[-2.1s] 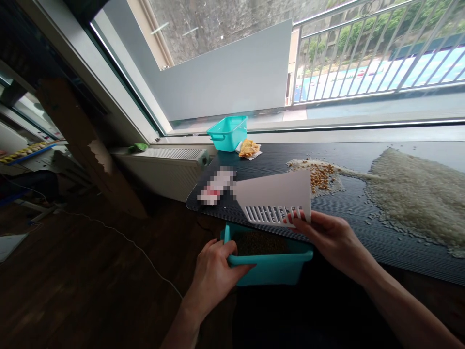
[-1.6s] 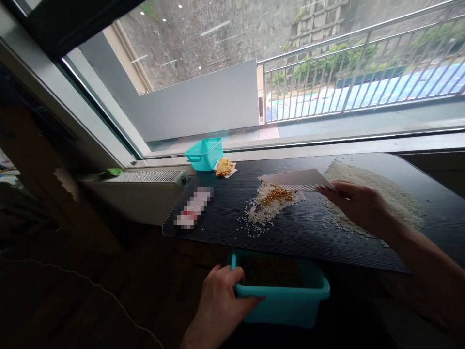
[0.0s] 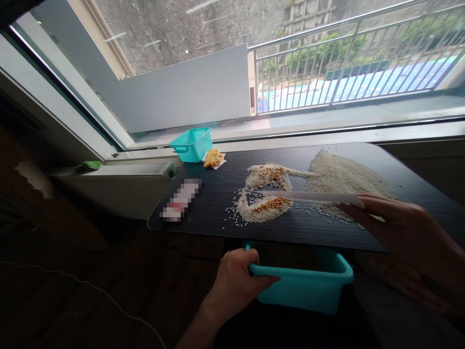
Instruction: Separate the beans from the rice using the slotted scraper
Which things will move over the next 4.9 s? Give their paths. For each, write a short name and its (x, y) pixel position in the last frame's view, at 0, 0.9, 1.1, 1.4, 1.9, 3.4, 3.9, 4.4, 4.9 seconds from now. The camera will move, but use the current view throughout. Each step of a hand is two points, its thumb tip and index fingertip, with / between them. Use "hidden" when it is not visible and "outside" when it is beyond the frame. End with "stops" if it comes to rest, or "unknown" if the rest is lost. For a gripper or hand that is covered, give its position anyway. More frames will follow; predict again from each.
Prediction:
white slotted scraper: (312, 197) (314, 183) (310, 187) (334, 197) (326, 200) (326, 200) (318, 192) (309, 192) (320, 201)
left hand: (273, 277)/(251, 276) (271, 281)/(252, 281) (271, 281)/(252, 282) (268, 286)/(250, 288) (259, 293)/(243, 294) (255, 286)/(243, 292) stops
right hand: (338, 206)/(330, 206) (325, 201)/(322, 203) (328, 207)/(324, 208) (349, 218)/(344, 220) (340, 220)/(337, 222) (339, 217)/(337, 219) (331, 210)/(328, 213) (322, 210)/(321, 211) (339, 220)/(335, 221)

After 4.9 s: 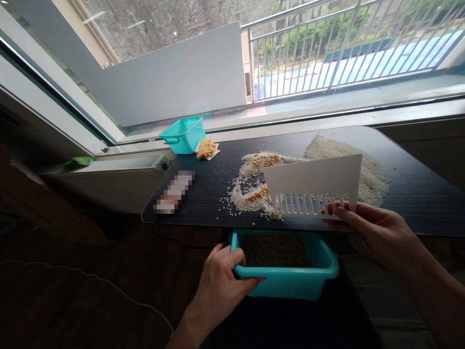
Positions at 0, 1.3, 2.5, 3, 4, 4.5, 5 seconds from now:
white slotted scraper: (314, 187) (306, 192) (270, 192) (304, 177) (298, 185) (279, 195) (338, 197)
teal tub of dark beans: (285, 264) (283, 263) (261, 255) (270, 258) stops
small pile of yellow beans mixed with rice: (256, 184) (255, 182) (257, 168) (255, 184) (251, 182) (253, 174) (258, 184)
left hand: (251, 270)/(237, 278) (250, 269)/(236, 276) (236, 264)/(222, 274) (242, 265)/(228, 273) stops
right hand: (333, 205)/(329, 206) (327, 208)/(321, 211) (292, 211)/(285, 211) (316, 196)/(314, 197) (313, 204)/(307, 205) (300, 214)/(294, 215) (334, 219)/(336, 219)

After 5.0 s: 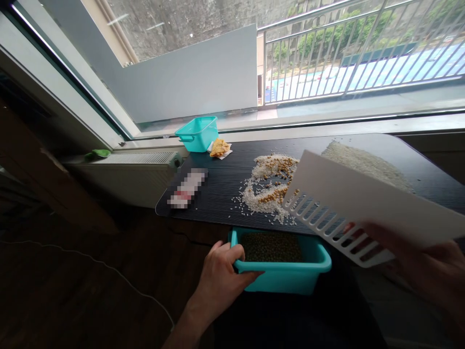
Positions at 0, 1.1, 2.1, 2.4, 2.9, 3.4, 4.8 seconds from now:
white slotted scraper: (356, 206) (381, 199) (379, 195) (347, 189) (345, 200) (349, 204) (347, 215)
teal tub of dark beans: (280, 261) (288, 266) (301, 268) (300, 269) (300, 269) (297, 268) (291, 265)
left hand: (252, 265)/(236, 272) (261, 271)/(248, 275) (271, 269)/(255, 269) (271, 269)/(255, 271) (269, 269)/(253, 272) (263, 269)/(250, 274) (260, 268)/(245, 273)
right hand: (352, 227)/(352, 228) (365, 216)/(361, 230) (373, 209)/(378, 223) (347, 199)/(350, 218) (346, 211)/(352, 226) (347, 217)/(353, 226) (347, 219)/(351, 226)

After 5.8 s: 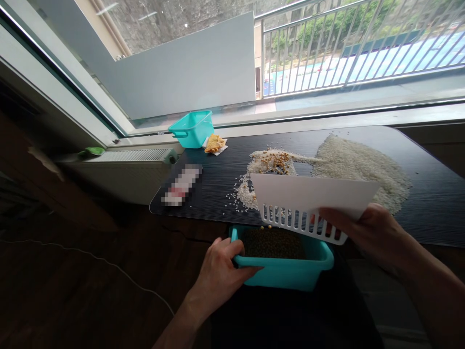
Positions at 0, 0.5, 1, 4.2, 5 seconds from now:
white slotted scraper: (311, 205) (323, 200) (336, 196) (329, 208) (358, 203)
teal tub of dark beans: (281, 258) (282, 259) (283, 259) (268, 256) (294, 263)
left hand: (252, 263)/(237, 268) (254, 262)/(238, 268) (255, 263)/(239, 267) (241, 267)/(225, 271) (263, 266)/(247, 266)

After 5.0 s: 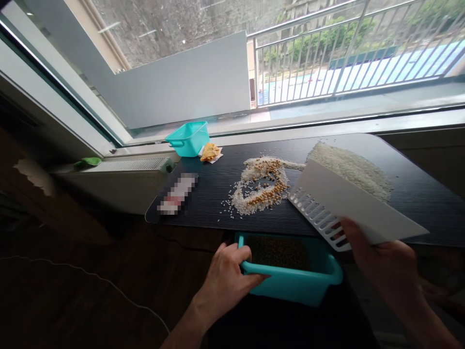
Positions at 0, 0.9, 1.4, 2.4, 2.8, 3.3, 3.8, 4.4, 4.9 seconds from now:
white slotted scraper: (345, 207) (322, 189) (329, 199) (350, 217) (337, 210) (324, 211) (310, 218) (241, 201) (291, 174)
teal tub of dark beans: (288, 269) (291, 270) (291, 272) (291, 272) (288, 270) (284, 268) (283, 268) (261, 260) (287, 265)
small pile of yellow beans mixed with rice: (261, 185) (259, 187) (258, 188) (259, 186) (257, 185) (257, 186) (259, 182) (266, 177) (262, 190)
left hand: (259, 273)/(243, 273) (261, 273)/(245, 272) (261, 273)/(244, 275) (260, 275)/(242, 276) (258, 275)/(240, 275) (254, 272)/(237, 274) (252, 272)/(235, 273) (238, 269)/(223, 273) (257, 270)/(240, 270)
right hand: (338, 220)/(340, 234) (323, 200)/(325, 217) (327, 211)/(333, 223) (347, 231)/(352, 238) (331, 223)/(334, 228) (323, 224)/(322, 225) (310, 229)/(313, 232) (247, 209)/(249, 218) (291, 188)/(293, 202)

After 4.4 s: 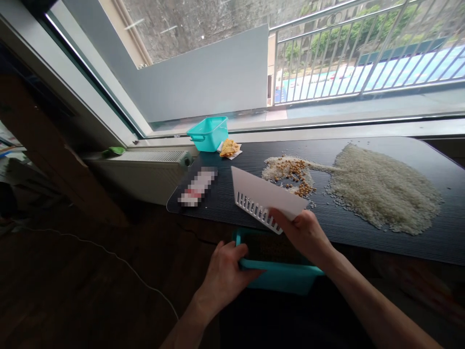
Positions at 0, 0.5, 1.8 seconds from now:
white slotted scraper: (263, 200) (320, 176) (372, 197)
teal tub of dark beans: (280, 262) (308, 270) (337, 289)
small pile of yellow beans mixed with rice: (288, 177) (284, 191) (284, 187)
left hand: (255, 267)/(240, 270) (275, 272)/(258, 269) (293, 289)/(273, 279)
right hand: (270, 209)/(269, 218) (320, 191)/(319, 206) (379, 211)/(374, 222)

